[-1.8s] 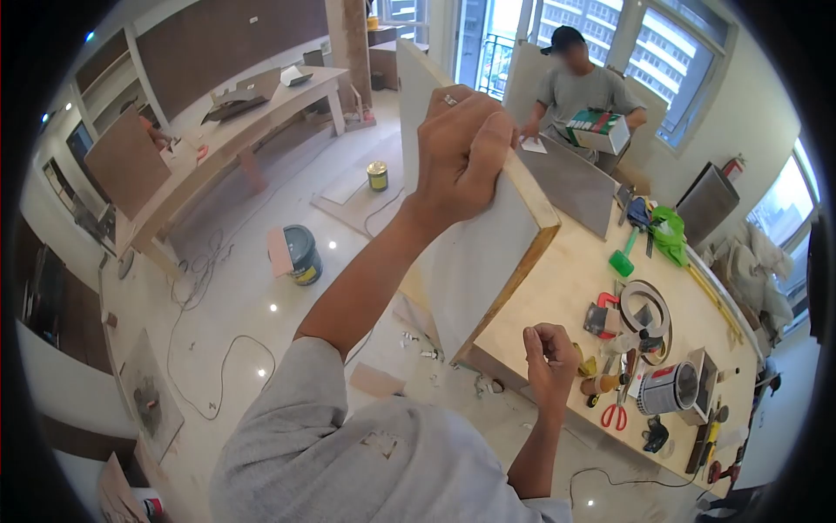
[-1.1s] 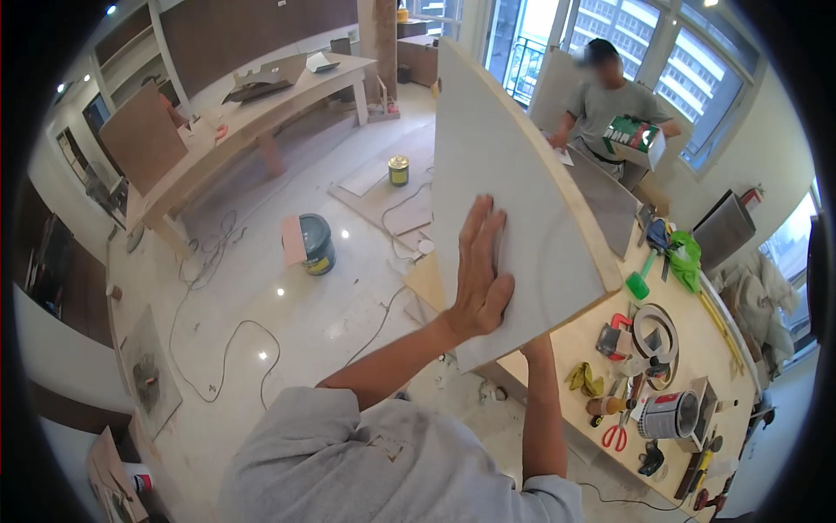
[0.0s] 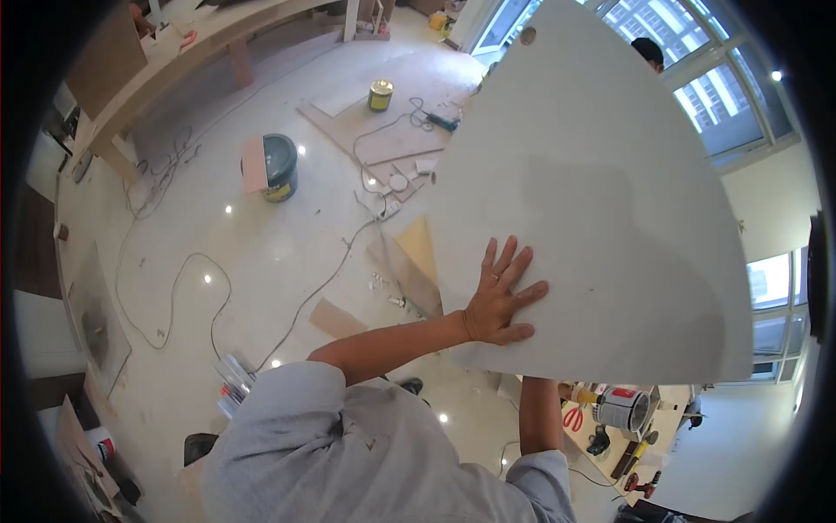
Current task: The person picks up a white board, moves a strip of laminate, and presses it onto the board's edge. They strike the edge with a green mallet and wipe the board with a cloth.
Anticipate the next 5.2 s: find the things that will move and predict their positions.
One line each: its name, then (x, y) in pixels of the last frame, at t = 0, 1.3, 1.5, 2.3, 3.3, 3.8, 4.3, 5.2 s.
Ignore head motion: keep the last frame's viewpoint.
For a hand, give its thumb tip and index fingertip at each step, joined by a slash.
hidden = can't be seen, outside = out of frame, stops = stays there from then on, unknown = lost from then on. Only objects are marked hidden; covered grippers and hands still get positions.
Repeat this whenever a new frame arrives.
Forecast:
white board with two hinge holes: (588, 222) (483, 221) (484, 227) (492, 250) (476, 288) (467, 289) (472, 286) (472, 283)
left hand: (532, 330)/(547, 284) (533, 263)/(534, 232) (533, 271)/(534, 243) (532, 302)/(537, 277) (392, 308)/(368, 284) (373, 309)/(372, 309) (374, 310)/(350, 288) (390, 233)/(386, 207)
right hand: (542, 309)/(542, 298) (485, 274)/(480, 267) (486, 281)/(481, 274) (491, 304)/(485, 296) (488, 352)/(480, 341) (463, 356)/(452, 350) (442, 444)/(439, 445) (395, 411)/(404, 407)

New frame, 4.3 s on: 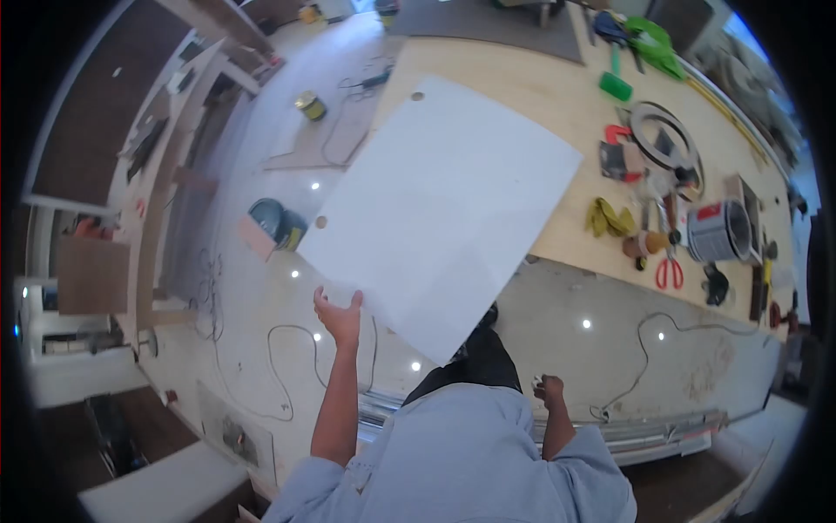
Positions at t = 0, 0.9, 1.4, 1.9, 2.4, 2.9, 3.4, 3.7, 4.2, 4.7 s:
white board with two hinge holes: (438, 203) (399, 189) (384, 194) (399, 190) (425, 170) (446, 155) (396, 126) (399, 138) (445, 126) (486, 155)
left hand: (355, 290)/(324, 286) (318, 220)/(318, 198) (343, 281)/(351, 260) (356, 280)/(369, 266) (505, 107)/(517, 87) (510, 70)/(502, 59) (310, 54)/(313, 66) (304, 125)/(306, 139) (319, 150)/(319, 164) (313, 169)/(314, 175)
right hand: (541, 373)/(539, 375) (439, 372)/(453, 362) (413, 326)/(404, 322) (416, 318)/(409, 315) (416, 315)/(414, 312) (437, 317)/(436, 315) (548, 202)/(565, 212) (542, 146)/(567, 156) (540, 128)/(560, 137) (555, 139)/(575, 135)

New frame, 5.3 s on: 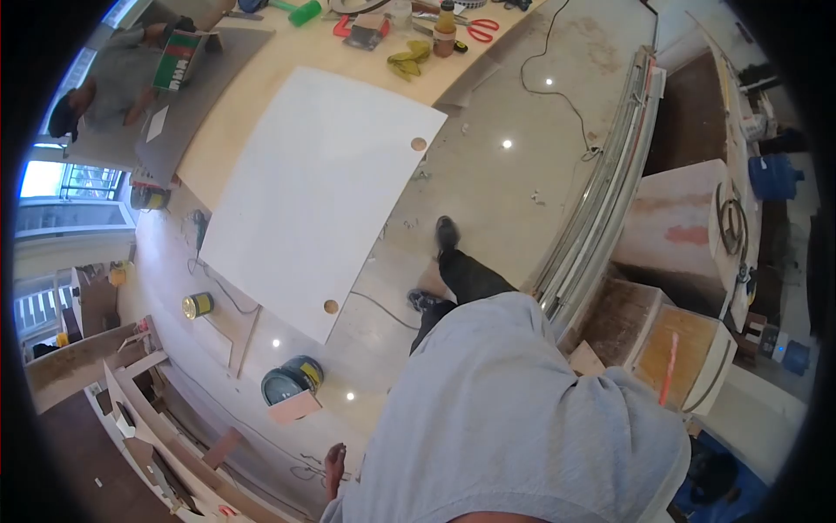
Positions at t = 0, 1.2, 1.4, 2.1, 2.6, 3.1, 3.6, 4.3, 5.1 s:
brown laminate edging strip: hidden hidden (730, 201) (730, 201) (730, 201) (730, 201) (726, 215) (756, 203) (790, 214)
left hand: (394, 402)/(391, 400) (490, 184)/(494, 177) (535, 179)/(545, 173) (622, 158)/(619, 159) (711, 165)/(705, 168) (743, 195)/(737, 196) (741, 224)/(738, 221) (771, 206)/(767, 212) (802, 206)/(802, 218)
right hand: (557, 358)/(561, 359) (595, 351)/(594, 353) (555, 323)/(553, 324) (575, 275)/(572, 277) (619, 278)/(614, 279) (598, 232)/(594, 229) (623, 214)/(614, 214) (609, 201)/(602, 202) (595, 223)/(590, 224)

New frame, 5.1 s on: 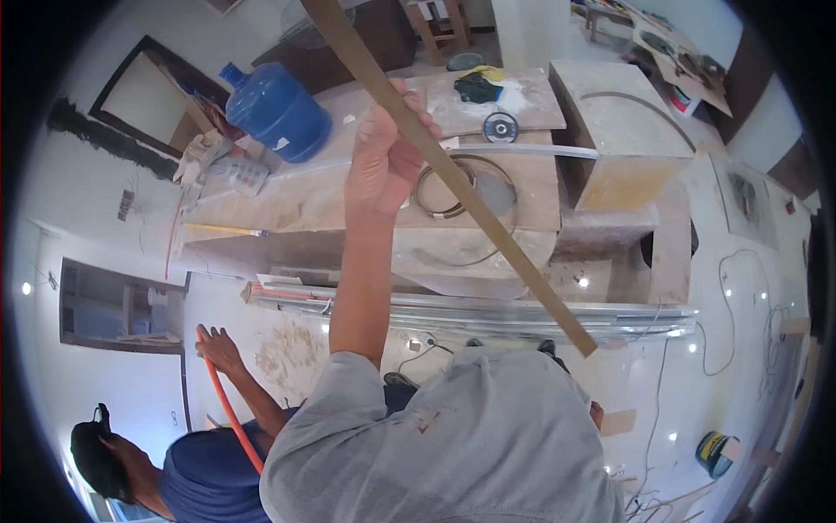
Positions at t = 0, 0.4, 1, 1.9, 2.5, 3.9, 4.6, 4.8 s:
brown laminate edging strip: (418, 135) (480, 123) (490, 153) (339, 322) (335, 301) (389, 248) (412, 182) (439, 223)
brown laminate edging strip: (515, 209) (515, 209) (515, 209) (516, 212) (525, 283) (564, 310) (598, 393) (617, 375)
left hand: (374, 113)/(399, 87) (467, 104)/(472, 68) (461, 144)/(462, 117) (307, 315)/(311, 303) (308, 293)/(313, 283) (357, 227)/(369, 221) (419, 215)/(433, 212) (425, 219)/(437, 213)
right hand: (582, 401)/(582, 400) (585, 401)/(584, 400) (600, 391)/(598, 391) (505, 228)/(506, 237) (541, 278)/(513, 283) (586, 311)/(545, 308) (632, 407)/(610, 386) (620, 389)/(607, 370)

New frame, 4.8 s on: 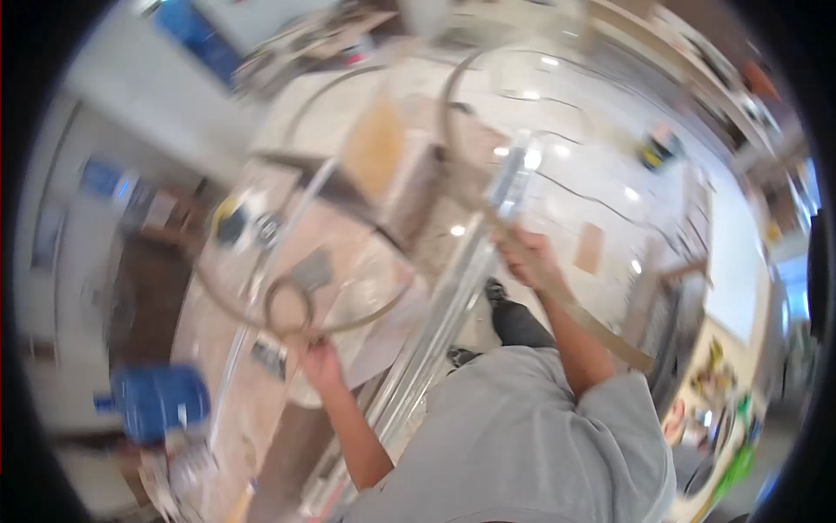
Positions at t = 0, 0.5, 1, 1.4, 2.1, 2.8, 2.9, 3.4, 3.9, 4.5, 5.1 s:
brown laminate edging strip: (307, 332) (241, 322) (241, 320) (259, 308) (266, 307) (263, 320) (239, 322) (260, 398) (276, 456) (300, 390) (454, 278)
brown laminate edging strip: (503, 229) (531, 242) (561, 240) (565, 242) (566, 252) (559, 259) (547, 247) (393, 203) (337, 290) (344, 314) (344, 314)
left hand: (293, 341)/(294, 328) (226, 340)/(219, 317) (223, 343)/(208, 318) (239, 334)/(225, 306) (253, 342)/(231, 313) (253, 335)/(234, 308) (242, 343)/(224, 318) (245, 422)/(238, 411) (273, 464)/(266, 454) (291, 401)/(288, 387) (422, 289)/(415, 276)
right hand: (517, 229)/(493, 237) (545, 222)/(529, 230) (572, 231)/(554, 232) (581, 234)/(562, 233) (575, 234)/(555, 234) (565, 234)/(545, 236) (557, 229)/(537, 233) (418, 234)/(410, 236) (334, 310)/(342, 316) (370, 359)/(358, 322) (524, 233)/(526, 218)

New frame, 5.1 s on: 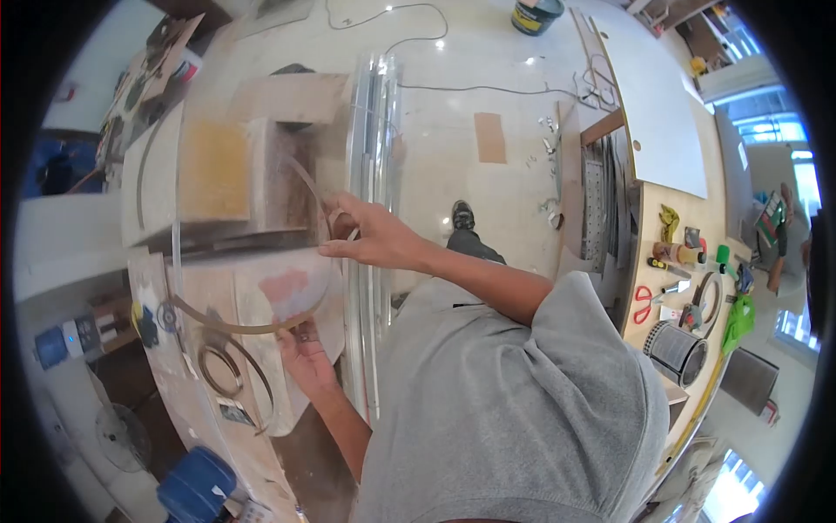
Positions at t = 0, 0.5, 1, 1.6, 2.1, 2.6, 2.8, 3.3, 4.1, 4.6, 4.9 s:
brown laminate edging strip: (294, 322) (491, 95) (574, 37) outside outside outside outside outside outside (585, 34) (605, 57)
left hand: (283, 333)/(277, 317) (441, 128)/(441, 131) (559, 46)/(559, 27) outside outside outside outside outside outside (547, 11)/(561, 27) (557, 16)/(572, 35)
right hand: (327, 249)/(328, 221) (554, 58)/(554, 37) (588, 37)/(597, 32) (591, 39)/(590, 46) (609, 63)/(605, 75) (610, 56)/(609, 70) (643, 10)/(649, 22) outside outside (627, 43)/(635, 51) (648, 71)/(652, 80)

